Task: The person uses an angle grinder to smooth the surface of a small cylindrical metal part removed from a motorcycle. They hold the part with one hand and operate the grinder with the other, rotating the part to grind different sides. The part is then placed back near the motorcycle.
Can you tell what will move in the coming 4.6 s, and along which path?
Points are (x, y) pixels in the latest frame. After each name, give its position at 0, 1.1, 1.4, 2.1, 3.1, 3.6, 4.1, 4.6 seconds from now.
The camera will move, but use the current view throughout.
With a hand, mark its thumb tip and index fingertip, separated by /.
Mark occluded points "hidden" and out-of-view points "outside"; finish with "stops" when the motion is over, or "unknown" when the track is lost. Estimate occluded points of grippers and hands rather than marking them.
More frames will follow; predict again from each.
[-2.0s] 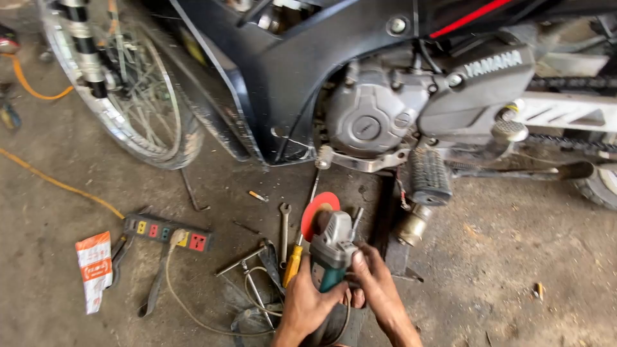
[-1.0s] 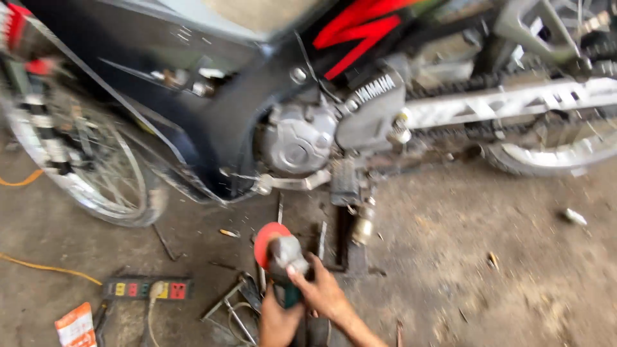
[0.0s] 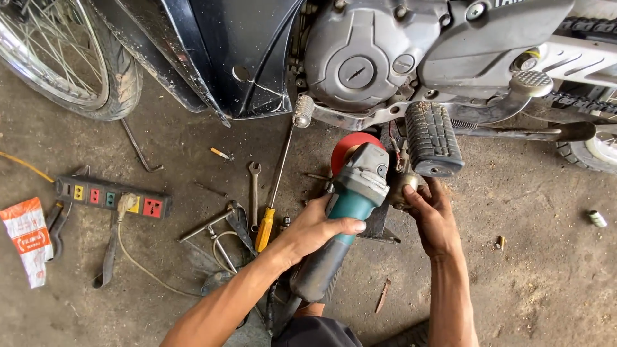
teal angle grinder with red disc: (347, 212) (357, 207) (354, 207) (342, 214) (331, 203) (334, 199) stops
cylindrical metal starter motor: (406, 188) (399, 187) (398, 187) (397, 188) (396, 183) (392, 178) (389, 185) (389, 185)
left hand: (369, 226)/(358, 211) (388, 223)/(369, 211) (377, 222)/(362, 210) (363, 229)/(351, 216) (353, 229)/(344, 213) (355, 217)/(343, 205) (358, 217)/(346, 204) (360, 220)/(344, 204)
right hand: (405, 187)/(419, 164) (392, 189)/(419, 172) (391, 190)/(419, 173) (392, 186)/(419, 173) (394, 187)/(410, 169) (383, 183)/(410, 171) stops

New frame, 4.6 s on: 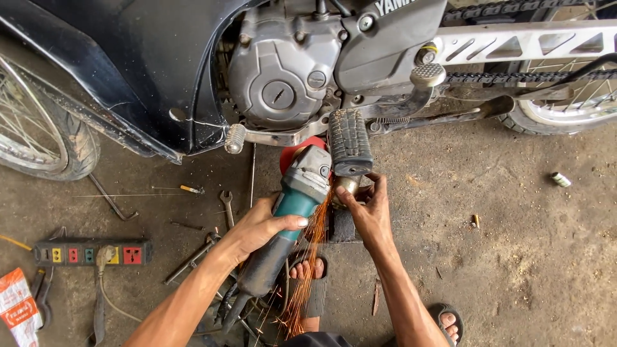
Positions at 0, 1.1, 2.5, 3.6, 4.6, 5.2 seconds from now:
teal angle grinder with red disc: (291, 210) (293, 212) (293, 213) (267, 234) (277, 227) (295, 213)
cylindrical metal starter motor: (346, 187) (349, 187) (348, 188) (352, 187) (359, 191) (353, 190)
left hand: (312, 226)/(302, 214) (315, 226)/(304, 223) (313, 226)/(303, 222) (276, 244)/(279, 236) (288, 235)/(291, 231) (310, 221)/(307, 219)
right hand: (337, 188)/(364, 174) (338, 190)/(365, 173) (338, 190)/(363, 174) (354, 192)/(365, 171) (355, 187)/(370, 167) (345, 189)/(371, 170)

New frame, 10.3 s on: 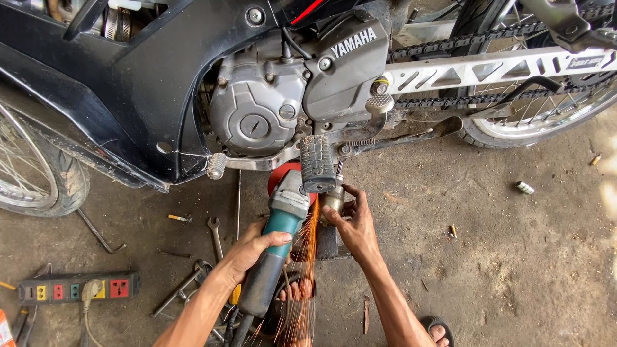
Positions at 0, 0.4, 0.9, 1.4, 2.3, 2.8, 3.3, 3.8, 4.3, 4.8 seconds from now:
teal angle grinder with red disc: (279, 229) (278, 231) (280, 230) (280, 227) (280, 229) (280, 230) (280, 229) (278, 232) (241, 256) (260, 237)
left hand: (297, 239)/(290, 241) (295, 239)/(289, 241) (297, 239)/(291, 240) (294, 235)/(289, 238) (295, 238)/(290, 240) (297, 239)/(291, 241) (296, 238)/(291, 239) (287, 242)/(289, 236) (249, 264)/(254, 271) (270, 239)/(274, 241)
right hand: (324, 208)/(345, 188) (325, 208)/(347, 188) (325, 209)/(346, 188) (324, 209)/(346, 188) (324, 209)/(346, 189) (323, 209)/(346, 189) (323, 210)/(345, 190) (326, 210)/(344, 188) (350, 198)/(346, 192) (347, 197)/(347, 187)

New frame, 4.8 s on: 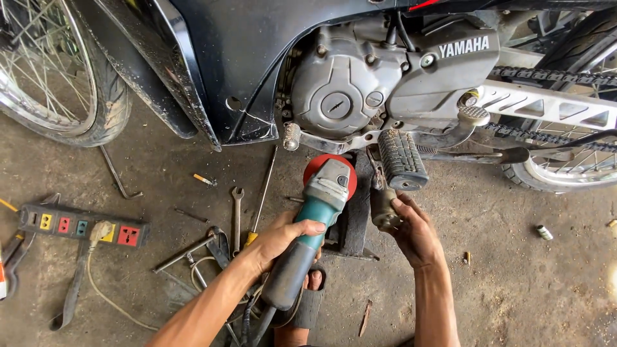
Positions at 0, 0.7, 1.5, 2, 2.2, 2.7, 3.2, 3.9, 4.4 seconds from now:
teal angle grinder with red disc: (312, 220) (328, 217) (325, 214) (328, 215) (325, 215) (325, 213) (321, 218) (323, 216) (330, 215)
left hand: (326, 225)/(322, 228) (342, 224)/(334, 226) (331, 223)/(329, 221) (334, 222)/(333, 227) (331, 223)/(328, 223) (332, 221)/(331, 225) (329, 225)/(331, 230) (337, 224)/(333, 229) (342, 223)/(336, 229)
right hand: (395, 201)/(392, 191) (377, 203)/(390, 188) (380, 207)/(389, 187) (379, 208)/(389, 188) (380, 207)/(390, 188) (379, 208)/(389, 188) (392, 205)/(388, 191) (394, 200)/(392, 188) (383, 202)/(390, 188)

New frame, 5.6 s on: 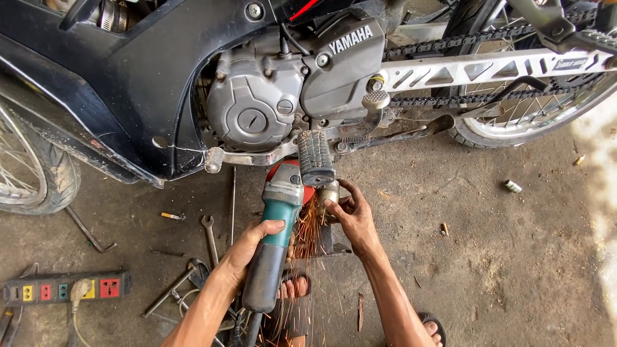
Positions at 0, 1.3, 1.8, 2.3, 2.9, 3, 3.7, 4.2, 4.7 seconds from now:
teal angle grinder with red disc: (277, 221) (245, 248) (240, 255) (250, 254) (274, 247) (274, 248) (284, 221) (276, 215) (277, 216)
cylindrical metal starter motor: (329, 197) (354, 191) (348, 193) (334, 192) (336, 193) (338, 193) (360, 192) (367, 191) (367, 191)
left hand: (288, 226)/(284, 228) (251, 257)/(263, 254) (246, 262)/(261, 265) (256, 266)/(269, 261) (288, 262)/(277, 251) (290, 266)/(278, 241) (291, 248)/(277, 207) (283, 243)/(273, 201) (281, 244)/(275, 201)
right hand: (323, 201)/(338, 181) (360, 182)/(354, 180) (360, 183)/(344, 190) (352, 179)/(343, 198) (354, 183)/(340, 185) (366, 187)/(350, 179) (381, 187)/(358, 170) (377, 189)/(363, 172) (377, 189)/(363, 173)

